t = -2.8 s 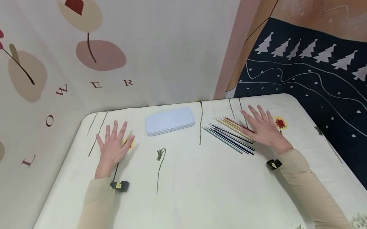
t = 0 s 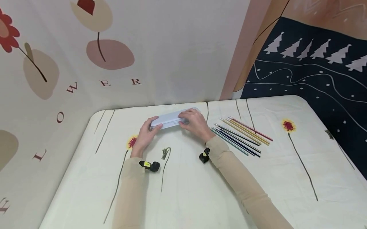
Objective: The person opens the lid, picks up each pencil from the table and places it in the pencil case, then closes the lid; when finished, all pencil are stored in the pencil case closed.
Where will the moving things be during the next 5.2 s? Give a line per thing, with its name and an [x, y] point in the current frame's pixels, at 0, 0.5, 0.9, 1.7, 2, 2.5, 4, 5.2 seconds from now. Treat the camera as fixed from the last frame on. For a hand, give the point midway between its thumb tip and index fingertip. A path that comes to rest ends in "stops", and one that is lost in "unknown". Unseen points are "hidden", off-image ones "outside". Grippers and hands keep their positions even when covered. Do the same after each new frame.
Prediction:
left hand: [154, 121] [155, 122] [156, 123] [155, 123] [156, 126] [155, 130] [151, 126] unknown
right hand: [174, 119] [175, 120] [175, 121] [175, 121] [178, 120] [186, 122] [190, 106] [191, 95]

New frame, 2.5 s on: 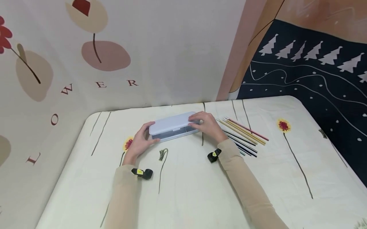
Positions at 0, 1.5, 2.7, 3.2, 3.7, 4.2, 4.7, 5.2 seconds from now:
right hand: [183, 123] [187, 107] [187, 96] [195, 99] [205, 102] [218, 105] [230, 111] [240, 118]

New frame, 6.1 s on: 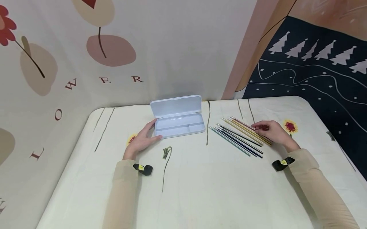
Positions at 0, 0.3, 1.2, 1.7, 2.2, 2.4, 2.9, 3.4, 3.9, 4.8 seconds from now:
red pencil: [252, 129] [252, 129] [247, 127] [238, 125] [225, 125] [221, 125] [210, 123] [198, 121] [184, 121] [178, 125]
right hand: [250, 129] [251, 129] [246, 127] [235, 126] [224, 125] [219, 125] [208, 122] [195, 121] [184, 121] [178, 123]

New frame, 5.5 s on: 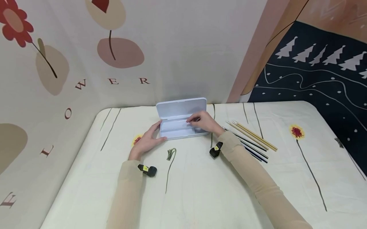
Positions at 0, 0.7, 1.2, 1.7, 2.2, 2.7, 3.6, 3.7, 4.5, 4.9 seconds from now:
right hand: [184, 123] [191, 121] [202, 120] [215, 121] [229, 123] [240, 125] [252, 132] stops

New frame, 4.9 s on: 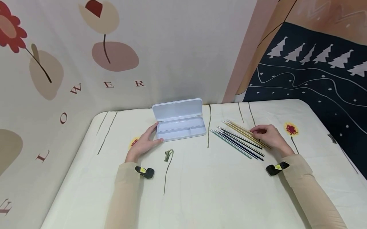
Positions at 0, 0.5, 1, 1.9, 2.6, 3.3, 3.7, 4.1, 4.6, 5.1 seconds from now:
yellow pencil: [249, 132] [246, 130] [237, 127] [218, 123] [206, 122] [194, 123] [187, 123] [183, 124] [181, 126] [182, 127]
right hand: [247, 133] [245, 130] [236, 127] [220, 125] [206, 124] [192, 124] [186, 123] [183, 124] [181, 125] [186, 124]

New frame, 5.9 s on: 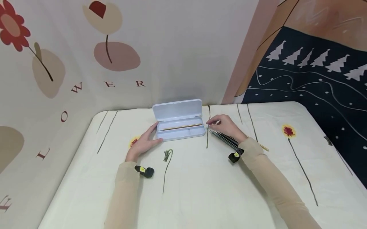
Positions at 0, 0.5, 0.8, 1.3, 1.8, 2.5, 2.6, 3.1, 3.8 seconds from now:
yellow pencil: [263, 147] [263, 147] [263, 147] [263, 147] [248, 139] [247, 139] [248, 139] [247, 139] [245, 137]
right hand: [204, 125] [217, 127] [225, 127] [235, 131] [240, 132] [237, 133] [237, 133] [237, 133] [233, 131]

